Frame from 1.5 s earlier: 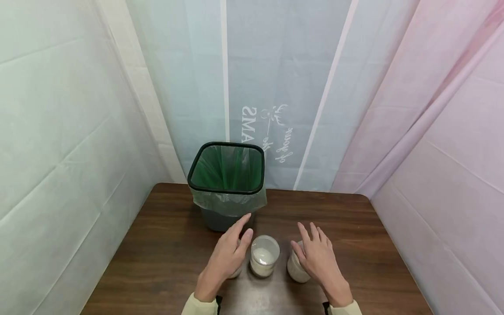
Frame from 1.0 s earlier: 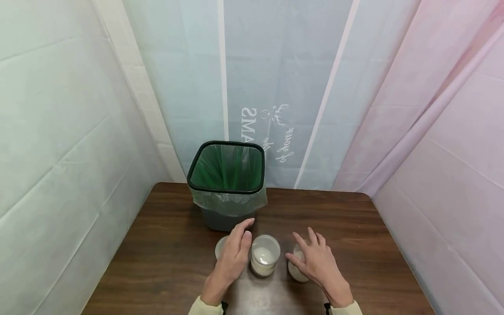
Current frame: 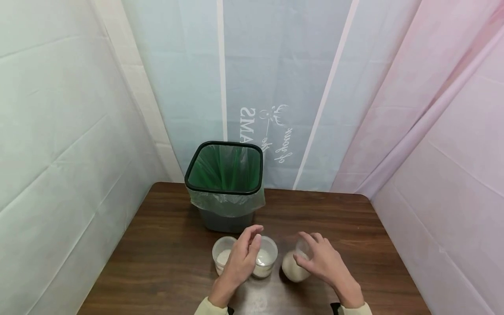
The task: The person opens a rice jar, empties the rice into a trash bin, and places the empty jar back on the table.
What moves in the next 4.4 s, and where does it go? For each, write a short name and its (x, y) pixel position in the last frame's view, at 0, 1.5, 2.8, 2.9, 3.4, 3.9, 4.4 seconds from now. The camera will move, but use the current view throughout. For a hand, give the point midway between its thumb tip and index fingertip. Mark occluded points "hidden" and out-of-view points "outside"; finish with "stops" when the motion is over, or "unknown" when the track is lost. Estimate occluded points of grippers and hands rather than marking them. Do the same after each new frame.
clear plastic rice jar: (298, 261) (293, 245) (282, 249) (282, 249) (280, 248) (277, 250) (277, 255)
clear plastic jar lid: (307, 250) (312, 235) (299, 243) (300, 243) (300, 242) (295, 245) (292, 250)
left hand: (264, 235) (276, 237) (268, 235) (265, 236) stops
right hand: (300, 246) (303, 232) (288, 243) (290, 240) (294, 237) (288, 242) (284, 256)

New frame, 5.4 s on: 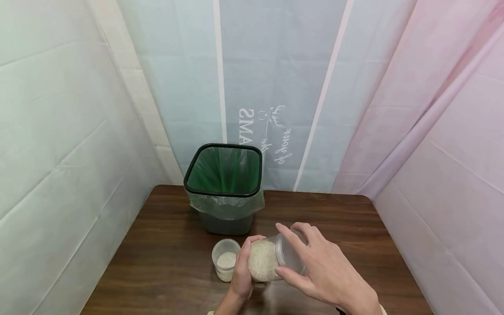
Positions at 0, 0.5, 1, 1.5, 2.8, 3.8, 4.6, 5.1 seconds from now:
right hand: (281, 250) (281, 255) (285, 247) (286, 253) (286, 262) (289, 247) stops

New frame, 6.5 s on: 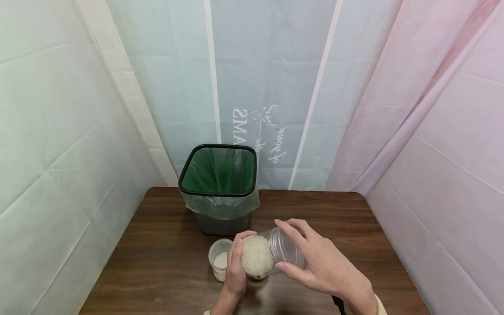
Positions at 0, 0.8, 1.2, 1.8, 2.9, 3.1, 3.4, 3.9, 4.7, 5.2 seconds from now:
clear plastic rice jar: (267, 252) (262, 242) (259, 239) (246, 233) (215, 213) (211, 209) (208, 205) (194, 192) (178, 171) (168, 173)
clear plastic jar lid: (288, 249) (294, 228) (296, 225) (297, 230) (299, 250) (297, 256) (295, 261) (296, 265) (304, 265) (308, 270)
left hand: (250, 239) (245, 230) (240, 229) (228, 226) (204, 211) (200, 207) (196, 203) (181, 190) (168, 168) (152, 170)
right hand: (281, 246) (292, 227) (296, 223) (295, 228) (296, 246) (295, 250) (294, 257) (294, 263) (303, 264) (308, 269)

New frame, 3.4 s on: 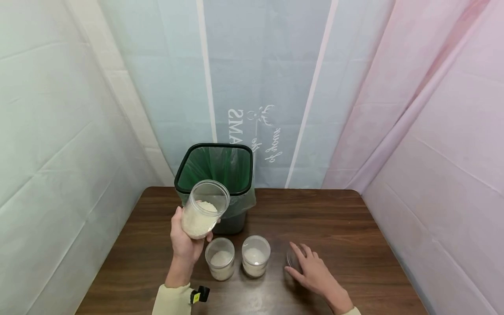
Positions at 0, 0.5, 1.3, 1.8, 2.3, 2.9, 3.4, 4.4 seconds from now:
clear plastic rice jar: (205, 209) (190, 196) (173, 176) (162, 177) (164, 176) (172, 174) (174, 174) (181, 180)
clear plastic jar lid: (293, 262) (294, 265) (302, 265) (306, 269) (311, 270) stops
left hand: (193, 207) (176, 195) (162, 173) (147, 175) (145, 169) (152, 164) (153, 162) (160, 165)
right hand: (292, 257) (293, 263) (301, 264) (306, 268) (310, 269) (309, 270) stops

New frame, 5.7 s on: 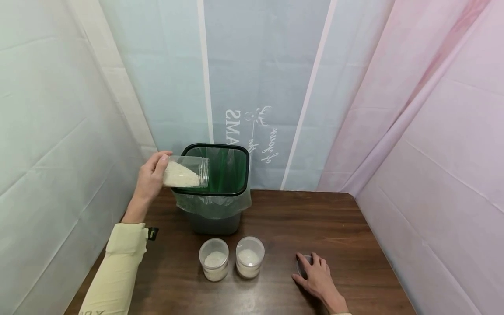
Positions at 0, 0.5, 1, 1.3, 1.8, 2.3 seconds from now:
left hand: (169, 155) (171, 155) (175, 154) (177, 154) (179, 153) (180, 152)

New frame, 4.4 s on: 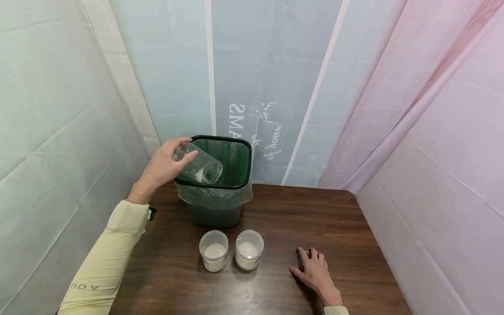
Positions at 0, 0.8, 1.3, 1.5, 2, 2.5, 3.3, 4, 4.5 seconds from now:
clear plastic rice jar: (198, 164) (199, 170) (201, 178) (203, 179) (205, 173) (209, 169) (211, 172) (210, 166) (209, 174)
left hand: (195, 147) (203, 161) (207, 172) (210, 174) (213, 169) (214, 166) (213, 166) (205, 157) (200, 165)

